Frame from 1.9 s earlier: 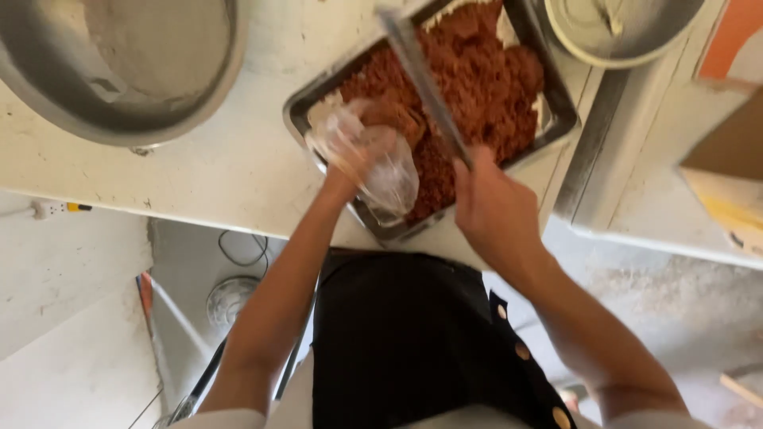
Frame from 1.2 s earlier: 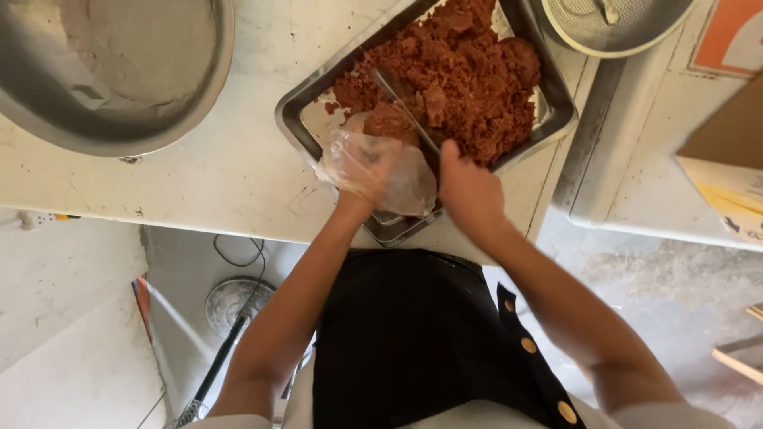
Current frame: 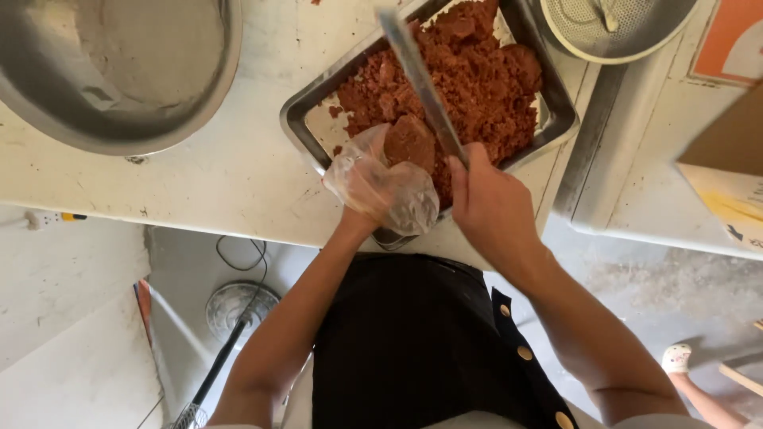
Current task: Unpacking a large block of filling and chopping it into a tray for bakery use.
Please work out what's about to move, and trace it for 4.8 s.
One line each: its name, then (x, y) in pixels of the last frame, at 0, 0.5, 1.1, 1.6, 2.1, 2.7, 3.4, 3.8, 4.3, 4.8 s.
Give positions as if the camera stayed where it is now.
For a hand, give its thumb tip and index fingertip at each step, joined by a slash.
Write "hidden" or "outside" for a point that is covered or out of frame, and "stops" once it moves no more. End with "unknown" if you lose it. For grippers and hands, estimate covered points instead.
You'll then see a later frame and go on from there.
steel cleaver: (426, 92) (426, 92) (437, 76) (436, 80) (413, 105) (428, 127) (432, 96) (431, 100) (438, 111) (443, 111)
block of red-brown filling: (409, 144) (411, 140) (411, 137) (406, 145) (406, 150) (409, 155) (407, 152) (405, 143) (409, 140) (427, 136)
clear plastic bag: (383, 185) (383, 178) (383, 177) (375, 179) (376, 182) (378, 185) (376, 184) (374, 174) (379, 174) (388, 165)
left hand: (409, 161)/(385, 121) (413, 162)/(394, 147) (414, 164)/(401, 142) (409, 165)/(393, 126) (409, 174)/(398, 137) (410, 177)/(394, 137) (410, 169)/(392, 132) (409, 173)/(388, 134) (417, 169)/(403, 145) (437, 176)/(425, 130)
right hand: (449, 164)/(461, 167) (453, 163)/(466, 169) (454, 157)/(467, 167) (456, 164)/(471, 168) (445, 166)/(457, 175) (457, 169)/(467, 167) (449, 163)/(465, 168) (459, 151)/(472, 153) (458, 169)/(470, 170) (464, 171)/(477, 168)

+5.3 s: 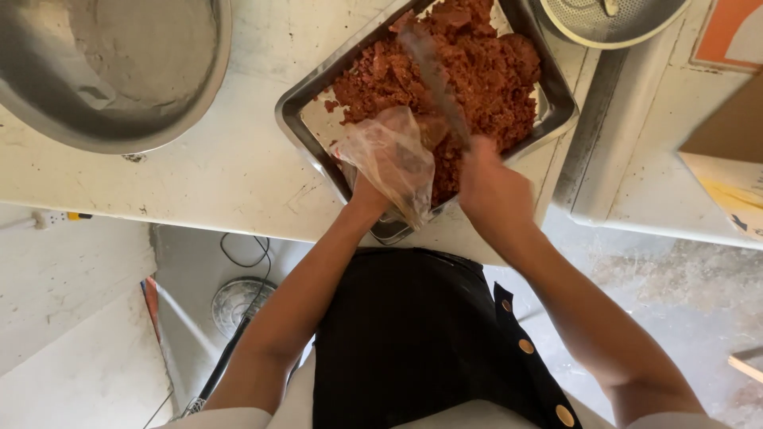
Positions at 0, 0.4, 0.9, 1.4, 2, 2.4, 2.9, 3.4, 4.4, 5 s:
steel cleaver: (439, 91) (431, 88) (437, 103) (424, 82) (514, 78) (434, 89) (444, 87) (405, 110) stops
block of red-brown filling: (422, 135) (419, 125) (419, 133) (414, 131) (406, 140) (406, 135) (405, 138) (391, 134) (385, 128) (385, 130)
clear plastic bag: (389, 162) (383, 156) (385, 162) (382, 161) (376, 170) (370, 163) (371, 165) (358, 161) (353, 154) (353, 157)
left hand: (431, 166)/(417, 144) (426, 161)/(417, 147) (429, 167)/(422, 146) (424, 155)/(414, 140) (410, 169)/(399, 138) (408, 169)/(401, 161) (409, 167)/(399, 148) (401, 166)/(388, 131) (388, 163)/(374, 111) (394, 158)/(379, 113)
right hand: (470, 155)/(479, 140) (465, 155)/(476, 152) (460, 155)/(471, 154) (455, 155)/(467, 153) (490, 158)/(500, 151) (450, 165)/(465, 163) (455, 163)/(462, 158) (446, 157)/(456, 153) (436, 150)/(446, 150) (429, 165)/(436, 164)

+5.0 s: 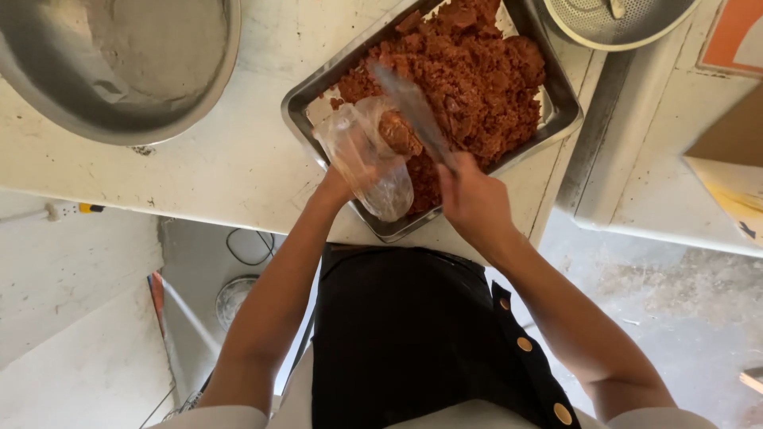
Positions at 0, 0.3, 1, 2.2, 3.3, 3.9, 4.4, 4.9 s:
steel cleaver: (415, 114) (439, 107) (411, 113) (421, 115) (444, 96) (483, 92) (440, 131) (446, 127)
left hand: (405, 160)/(393, 115) (404, 158)/(388, 110) (403, 162)/(388, 117) (412, 164)/(392, 120) (420, 156)/(408, 136) (391, 154)/(369, 134) (402, 149)/(392, 140) (398, 132)/(388, 124)
right hand: (440, 168)/(447, 167) (447, 170)/(457, 171) (443, 163)/(458, 168) (444, 176)/(456, 171) (458, 172)/(467, 168) (487, 173)/(488, 171) (461, 188)/(468, 191) (467, 179)/(472, 180)

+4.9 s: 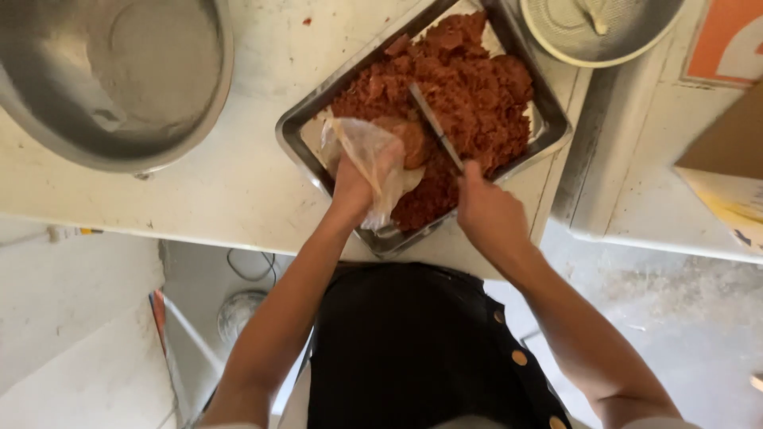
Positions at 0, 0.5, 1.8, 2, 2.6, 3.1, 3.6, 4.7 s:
steel cleaver: (436, 129) (433, 102) (396, 101) (418, 135) (410, 118) (419, 120) (428, 116) (424, 145)
block of red-brown filling: (401, 142) (400, 126) (392, 145) (401, 159) (399, 154) (405, 147) hidden hidden
clear plastic bag: (367, 166) (362, 151) (370, 176) (380, 180) (376, 179) (382, 170) (393, 166) (395, 172)
left hand: (388, 136)/(379, 128) (376, 133)/(380, 136) (375, 159)/(364, 140) (385, 156)/(362, 136) (390, 165)/(368, 141) (363, 158)/(361, 153) (388, 162)/(380, 133) (381, 152)/(370, 132)
right hand: (460, 180)/(466, 181) (454, 158)/(465, 155) (443, 176)/(450, 157) (451, 188)/(457, 179) (446, 178)/(454, 174) (450, 177)/(458, 172) (448, 176)/(454, 179) (441, 195)/(451, 178)

